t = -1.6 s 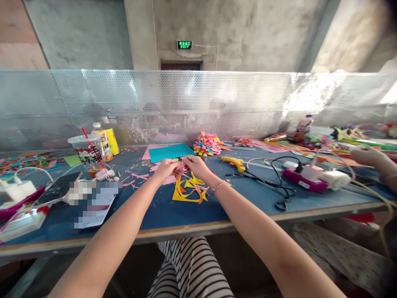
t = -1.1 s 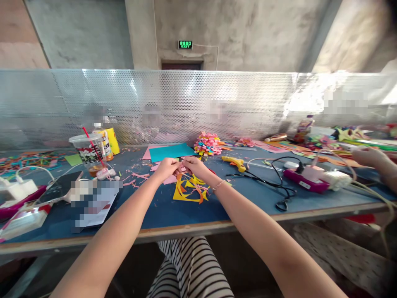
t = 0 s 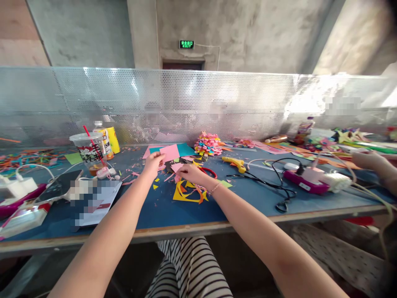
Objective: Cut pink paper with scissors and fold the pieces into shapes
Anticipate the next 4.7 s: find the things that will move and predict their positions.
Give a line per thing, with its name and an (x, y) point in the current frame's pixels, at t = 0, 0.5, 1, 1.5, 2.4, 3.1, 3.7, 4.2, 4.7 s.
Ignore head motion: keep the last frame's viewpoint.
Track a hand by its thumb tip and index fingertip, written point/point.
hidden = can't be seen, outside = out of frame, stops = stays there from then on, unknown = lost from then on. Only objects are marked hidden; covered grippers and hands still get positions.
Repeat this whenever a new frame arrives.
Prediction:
pink paper square: (169, 153) (180, 159) (181, 159) (179, 159) (181, 162) (182, 162) (180, 160) (180, 161) (177, 162)
left hand: (166, 155)/(163, 155) (175, 159)/(173, 158) (176, 157)/(174, 158) (174, 157)/(174, 157) (179, 158)/(175, 157) (177, 160)/(176, 158) (175, 159)/(174, 155) (175, 156)/(175, 155) (174, 156)/(174, 156)
right hand: (179, 173)/(179, 179) (186, 159)/(184, 157) (187, 160)/(184, 156) (187, 159)/(181, 155) (186, 160)/(185, 155) (188, 158)/(185, 153) (189, 160)/(185, 152) (187, 159)/(182, 157) (183, 164)/(173, 158)

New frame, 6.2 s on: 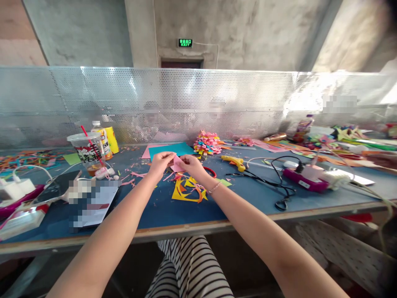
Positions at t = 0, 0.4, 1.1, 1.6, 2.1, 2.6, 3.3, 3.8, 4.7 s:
left hand: (176, 154)/(176, 154) (176, 154)/(175, 155) (176, 154)/(174, 154) (175, 154)/(173, 154) (175, 154)/(173, 154) (176, 155)/(174, 157) (178, 157)/(177, 158) (178, 157)/(179, 158) (183, 162)/(181, 163)

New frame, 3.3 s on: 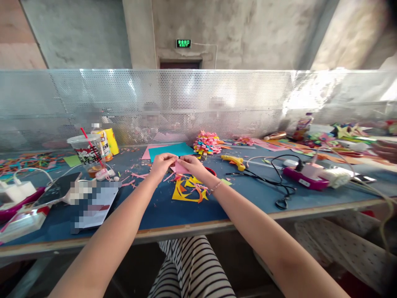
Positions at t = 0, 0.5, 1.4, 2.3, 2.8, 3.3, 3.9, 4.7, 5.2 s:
pink paper square: (179, 166) (179, 167) (183, 161) (181, 166) (177, 164) (179, 160) (176, 159) (184, 165) (172, 152)
left hand: (178, 157)/(177, 158) (178, 157)/(178, 158) (183, 162)/(181, 164) (178, 157)/(179, 160) (174, 153)/(173, 155) (181, 159)/(178, 161) (175, 155)/(172, 156) (182, 166)/(182, 167) (170, 152)/(169, 155)
right hand: (177, 161)/(181, 166) (177, 160)/(183, 166) (183, 156)/(184, 161) (180, 159)/(182, 163) (178, 160)/(180, 163) (182, 157)/(184, 161) (182, 159)/(183, 159) (189, 162)/(185, 163) (198, 174)/(200, 170)

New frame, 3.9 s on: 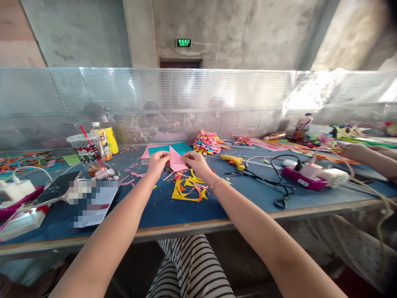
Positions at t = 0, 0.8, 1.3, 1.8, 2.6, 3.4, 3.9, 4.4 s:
pink paper square: (176, 158) (184, 164) (172, 151) (163, 148) stops
scissors with yellow and red handles: hidden hidden (193, 166) (196, 158) (186, 162) stops
left hand: (175, 154)/(172, 155) (182, 165)/(182, 166) (170, 152)/(169, 155) (162, 149)/(161, 150) (163, 146)/(164, 152) (168, 147)/(168, 152) stops
right hand: (182, 158)/(183, 159) (188, 161)/(185, 163) (198, 173)/(199, 169) (196, 164)/(201, 163) (183, 164)/(184, 165) (181, 164)/(180, 165) (180, 165)/(181, 168) (180, 165)/(182, 168)

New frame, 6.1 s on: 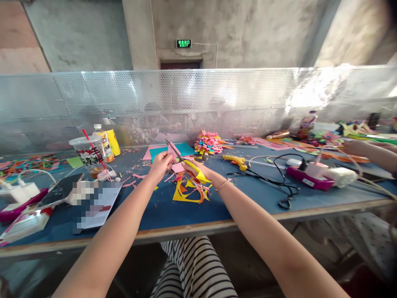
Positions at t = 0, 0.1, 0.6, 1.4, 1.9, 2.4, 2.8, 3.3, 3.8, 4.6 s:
pink paper square: (172, 152) (172, 152) (172, 152) (174, 155) (170, 154) (179, 160) stops
scissors with yellow and red handles: (184, 162) (184, 162) (184, 161) (185, 159) (195, 165) (201, 167) (201, 167) hidden hidden hidden
left hand: (173, 153)/(173, 157) (174, 153)/(173, 158) (174, 153)/(173, 159) (177, 155)/(175, 160) (172, 153)/(171, 154) (179, 159)/(175, 159) (182, 158)/(179, 158) (177, 159)/(177, 155) (180, 164)/(182, 156) (178, 162)/(178, 158)
right hand: (181, 165)/(185, 172) (181, 165)/(186, 172) (180, 164)/(184, 171) (181, 160)/(185, 167) (191, 162)/(193, 160) (184, 162)/(182, 164) (181, 164)/(180, 166) (186, 159)/(187, 161) (185, 161)/(184, 159) (185, 162)/(183, 158)

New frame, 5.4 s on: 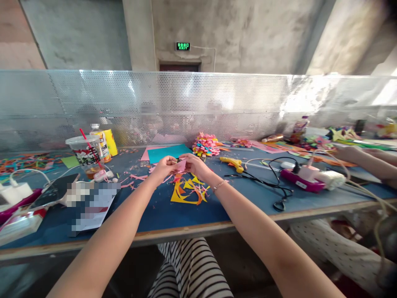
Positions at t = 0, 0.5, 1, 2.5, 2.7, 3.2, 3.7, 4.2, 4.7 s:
right hand: (185, 161)/(181, 158) (181, 162)/(181, 161) (182, 161)/(181, 161) (189, 153)/(187, 157) (187, 154)/(185, 157) (184, 157)/(184, 160) stops

